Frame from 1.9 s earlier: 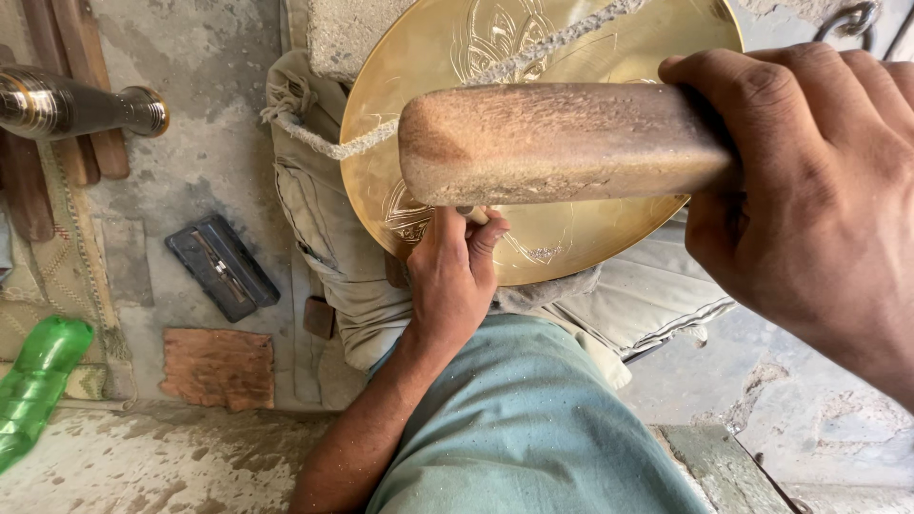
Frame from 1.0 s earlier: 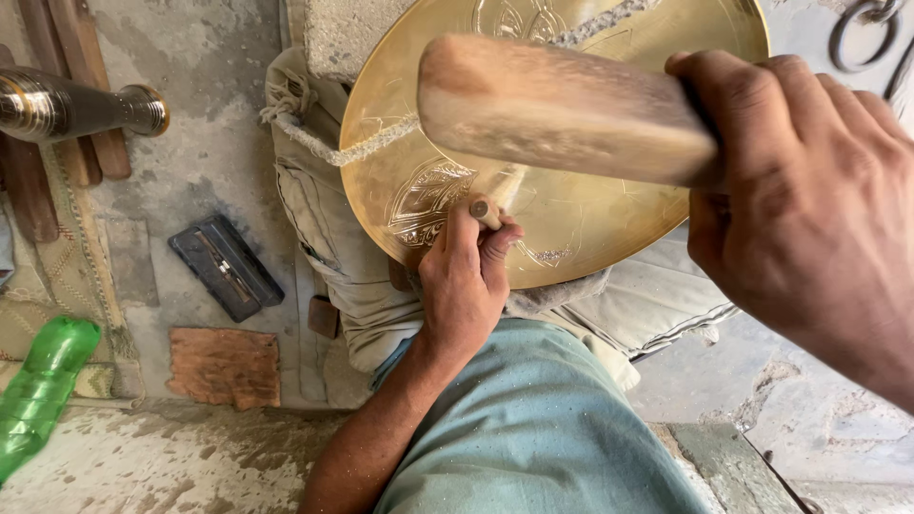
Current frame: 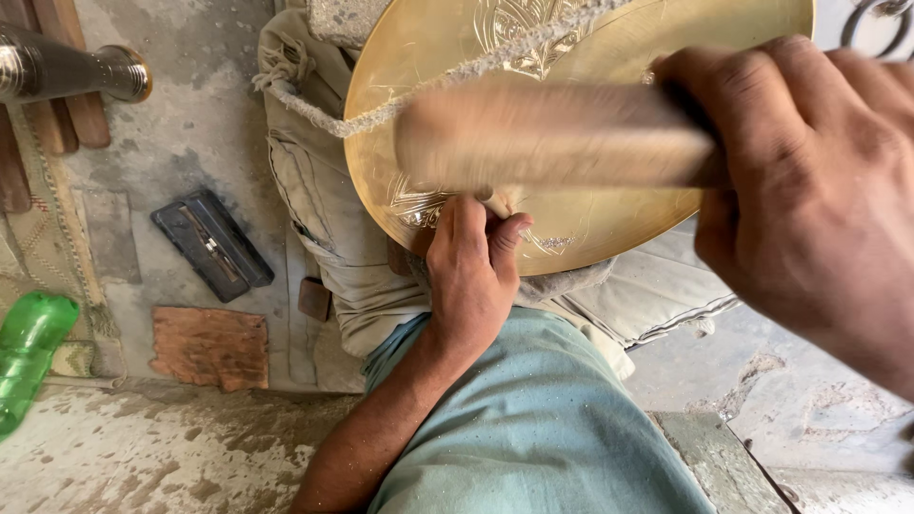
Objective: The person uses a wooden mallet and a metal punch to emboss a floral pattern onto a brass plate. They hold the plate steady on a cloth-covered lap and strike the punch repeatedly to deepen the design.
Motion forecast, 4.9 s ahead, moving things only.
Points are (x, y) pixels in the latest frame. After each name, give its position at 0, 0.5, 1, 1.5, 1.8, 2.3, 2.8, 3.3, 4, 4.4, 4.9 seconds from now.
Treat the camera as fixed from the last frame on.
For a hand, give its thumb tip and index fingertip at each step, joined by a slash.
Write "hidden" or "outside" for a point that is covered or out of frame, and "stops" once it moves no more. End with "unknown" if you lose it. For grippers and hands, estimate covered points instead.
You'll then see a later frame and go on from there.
wooden mallet: (628, 136) (622, 142) (602, 168) (624, 217) (718, 170) (704, 154) (664, 104) (641, 107) (606, 82) (583, 169) (558, 193)
metal punch: (497, 204) (497, 210) (472, 206) (444, 202) (426, 199) (479, 176) (486, 175) (476, 182) (464, 200) (457, 238) (469, 219)
left hand: (530, 218)/(497, 200) (531, 222)/(495, 209) (532, 227)/(495, 226) (499, 219)/(474, 200) (459, 202)/(429, 181) (497, 190)/(477, 151) (504, 193)/(481, 163) (503, 197)/(475, 172) (491, 208)/(472, 207) (489, 220)/(469, 215) (489, 230)/(460, 239)
right hand: (717, 151)/(681, 70) (720, 165)/(681, 75) (678, 159)/(659, 92) (721, 216)/(671, 127) (807, 212)/(788, 112) (786, 181)/(770, 106) (730, 155)/(718, 68) (716, 153)/(700, 53) (698, 131)/(666, 40) (673, 164)/(610, 85) (658, 179)/(591, 103)

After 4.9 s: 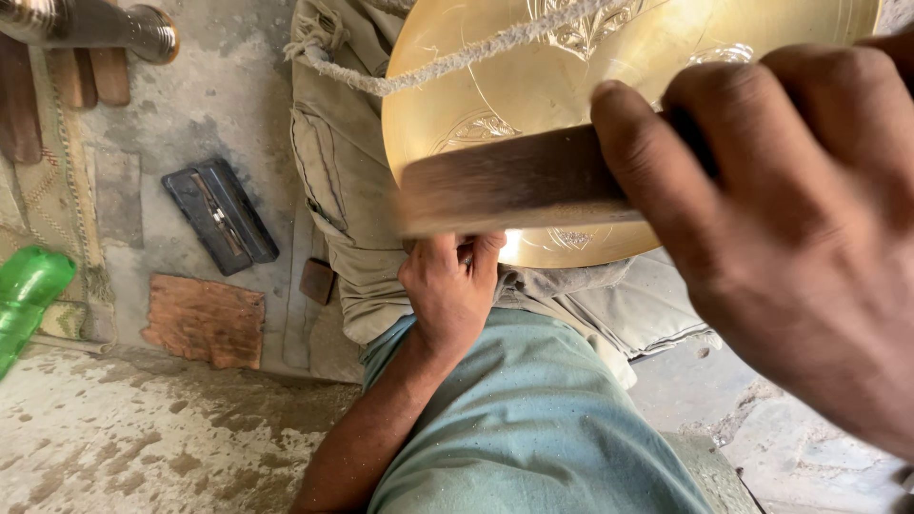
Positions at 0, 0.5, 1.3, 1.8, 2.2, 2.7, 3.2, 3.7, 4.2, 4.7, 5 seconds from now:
wooden mallet: (586, 174) (650, 120) (618, 158) (595, 180) (644, 172) (589, 193) (558, 197) (560, 192) (607, 133) (549, 189) (561, 195)
metal punch: (485, 206) (500, 186) (488, 218) (480, 223) (474, 227) (470, 244) (475, 243) (480, 243) (501, 206) (495, 238) (491, 256)
left hand: (503, 222)/(473, 228) (530, 198)/(501, 199) (514, 209)/(493, 208) (506, 227)/(488, 227) (507, 229)/(482, 230) (499, 233)/(489, 235) (502, 234)/(496, 233) (509, 236)/(500, 236) (530, 214)/(511, 216) (522, 235)/(508, 237) (523, 242)/(507, 243)
right hand: (689, 167)/(630, 81) (773, 145)/(724, 64) (697, 152)/(660, 68) (720, 198)/(647, 89) (786, 202)/(722, 86) (667, 185)/(624, 92) (625, 162)/(593, 94) (624, 183)/(578, 90) (676, 158)/(661, 70) (643, 188)/(600, 108) (621, 182)/(581, 102)

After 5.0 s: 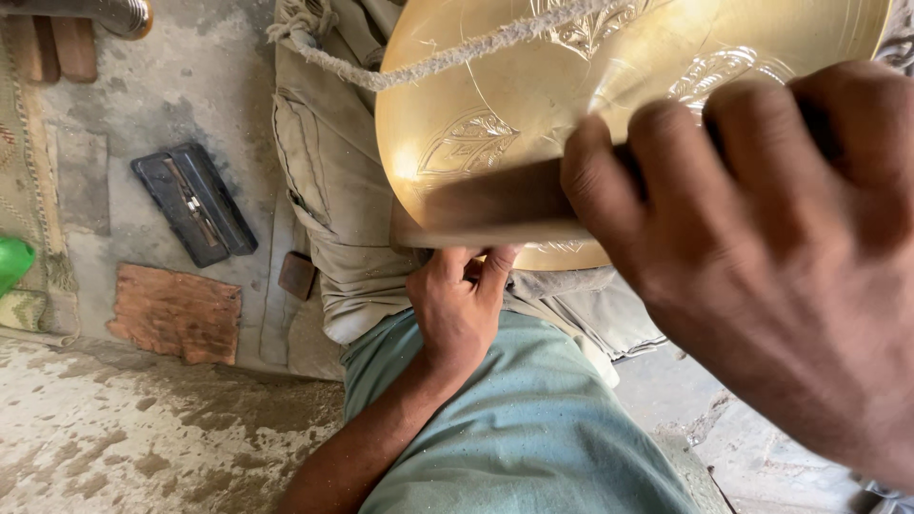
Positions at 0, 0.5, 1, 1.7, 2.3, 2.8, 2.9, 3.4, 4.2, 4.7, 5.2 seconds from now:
wooden mallet: (557, 198) (549, 225) (821, 265) (737, 149) (741, 296) (783, 188) (731, 121) (724, 191) (768, 313) (774, 348) (711, 281)
metal punch: (480, 256) (387, 239) (268, 218) (350, 198) (520, 177) (534, 180) (534, 177) (556, 181) (626, 238) (631, 236) (618, 228)
round brass plate: (626, 69) (626, 69) (626, 69) (549, 94) (567, 86) stops
left hand: (512, 243)/(496, 243) (519, 252)/(495, 240) (291, 210)/(264, 206) (377, 204)/(365, 201) (538, 203)/(525, 168) (559, 204)/(541, 173) (561, 202)/(541, 176) (579, 203)/(558, 183) (599, 251)/(642, 222) (595, 248)/(649, 226) (594, 241)/(644, 216)
right hand: (618, 187)/(582, 104) (666, 204)/(626, 124) (745, 290)/(780, 279) (658, 197)/(710, 167) (664, 312)/(715, 293) (812, 257)/(893, 191) (797, 228)/(867, 148) (807, 238)/(812, 164) (746, 347)/(787, 317) (706, 349)/(764, 333) (730, 318)/(767, 298)

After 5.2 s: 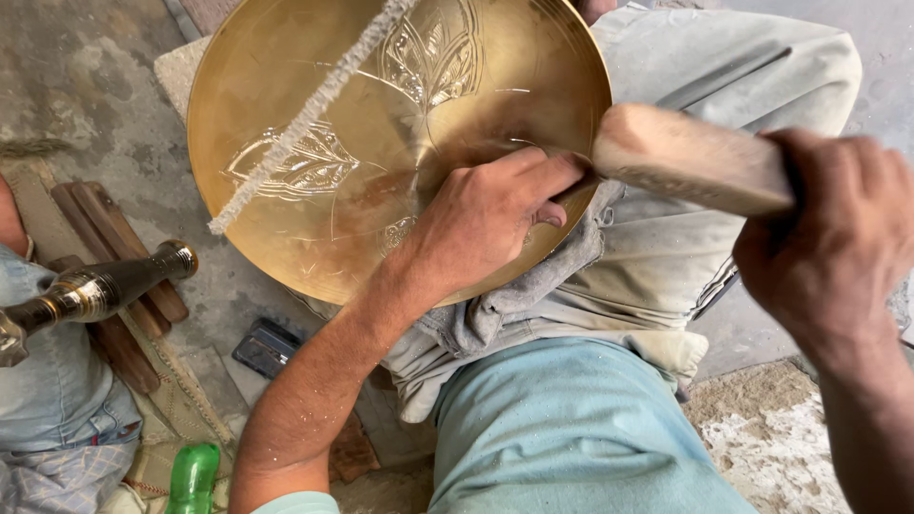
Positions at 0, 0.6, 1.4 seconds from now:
wooden mallet: (721, 168) (781, 100) (833, 149)
metal punch: (578, 186) (546, 171) (583, 181)
left hand: (568, 209)/(591, 161) (555, 206)/(545, 155) (565, 214)/(583, 157)
right hand: (772, 192)/(789, 150) (801, 153)/(771, 101) (799, 186)/(836, 115)

